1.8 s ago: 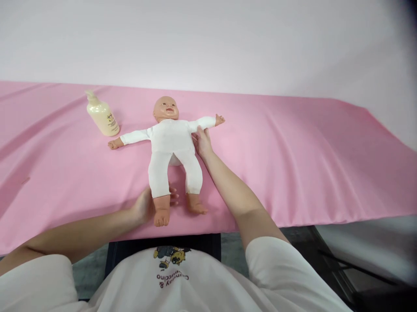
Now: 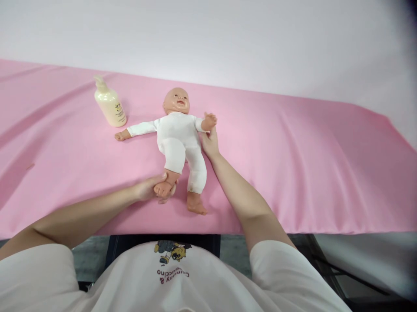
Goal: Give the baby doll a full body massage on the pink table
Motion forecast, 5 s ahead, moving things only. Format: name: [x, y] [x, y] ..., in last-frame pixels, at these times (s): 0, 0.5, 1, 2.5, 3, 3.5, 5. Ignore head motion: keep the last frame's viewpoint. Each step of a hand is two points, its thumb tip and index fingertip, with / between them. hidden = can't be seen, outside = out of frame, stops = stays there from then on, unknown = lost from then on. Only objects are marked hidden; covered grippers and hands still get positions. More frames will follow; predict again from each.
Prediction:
baby doll in white suit: [179, 133] [183, 138] [184, 137] hidden [187, 138] [182, 136] [183, 136]
left hand: [167, 172]/[175, 186] [169, 199]/[172, 210] [165, 168]/[172, 190] unknown
right hand: [199, 129]/[203, 122] [212, 121]/[211, 122] [209, 123]/[213, 119] unknown

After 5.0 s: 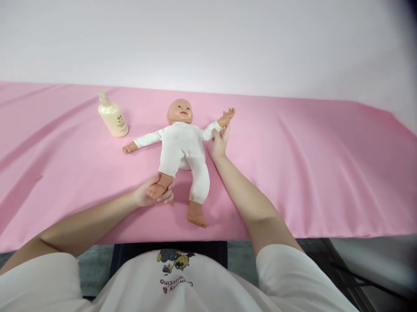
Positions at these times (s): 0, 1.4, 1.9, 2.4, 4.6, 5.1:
left hand: [160, 172]/[167, 190] [167, 207]/[176, 210] [169, 209]/[172, 211] [167, 170]/[170, 183] unknown
right hand: [213, 129]/[226, 114] [214, 130]/[218, 122] [216, 129]/[218, 123] [198, 137]/[198, 125] [192, 141]/[191, 134] [190, 142]/[187, 140]

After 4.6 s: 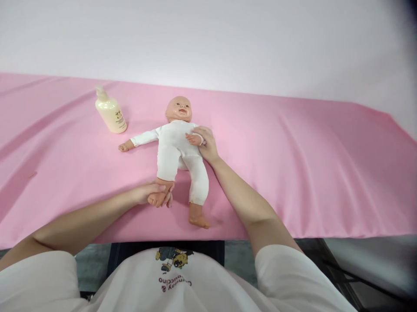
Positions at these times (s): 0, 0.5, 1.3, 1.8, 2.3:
right hand: [192, 140]/[191, 132] [189, 141]/[186, 138] [205, 131]/[211, 128] [208, 129]/[213, 128] [191, 140]/[192, 133]

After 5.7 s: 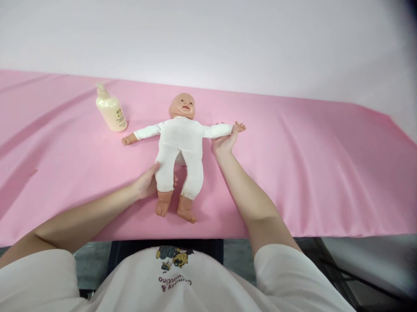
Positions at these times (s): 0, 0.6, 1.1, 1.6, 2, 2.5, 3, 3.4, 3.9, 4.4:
left hand: [160, 159]/[174, 175] [170, 168]/[168, 157] [160, 152]/[162, 152] [160, 155]/[163, 153] [161, 156]/[164, 153] [161, 157]/[164, 153] [161, 158]/[165, 154] [145, 148]/[146, 144] [144, 147]/[136, 136] [144, 137]/[131, 123]

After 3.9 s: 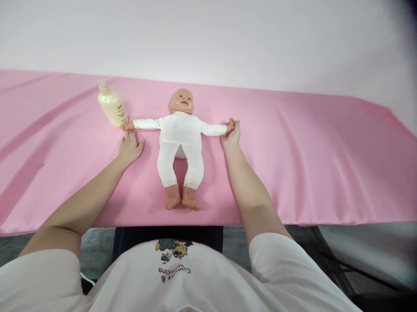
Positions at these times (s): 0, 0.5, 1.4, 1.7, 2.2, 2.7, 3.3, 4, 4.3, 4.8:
left hand: [144, 143]/[137, 131] [144, 132]/[132, 118] [166, 129]/[165, 126] [168, 131]/[166, 130] [171, 129]/[168, 132] [170, 126]/[171, 129] [166, 124]/[164, 135] [142, 114]/[148, 121] [137, 112]/[135, 121] [148, 144]/[146, 137]
right hand: [237, 119]/[232, 120] [231, 121]/[232, 121] [185, 130]/[179, 121] [162, 136]/[155, 128] [168, 133]/[162, 125] [168, 135]/[163, 123] [167, 135]/[164, 125] [167, 140]/[162, 142] [173, 174]/[160, 171] [171, 193]/[163, 187]

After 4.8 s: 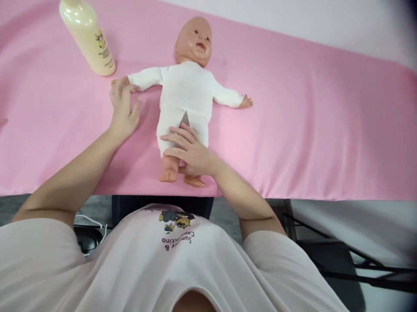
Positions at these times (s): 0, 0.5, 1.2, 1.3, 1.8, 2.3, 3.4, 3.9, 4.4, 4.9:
left hand: [143, 104]/[140, 93] [177, 183]/[176, 170] [171, 184]/[178, 178] [173, 185]/[182, 180] [178, 182]/[184, 142] [180, 180]/[185, 153] [172, 178]/[171, 181] [175, 184]/[197, 173] [175, 170]/[189, 150] [177, 172]/[182, 167]
right hand: [170, 165]/[161, 158] [171, 168]/[167, 155] [167, 168]/[161, 155] [167, 166]/[159, 152] [173, 171]/[167, 169] [170, 171]/[164, 167] [201, 128]/[211, 106] [224, 128]/[212, 110] [174, 164]/[175, 152] [186, 180]/[183, 169]

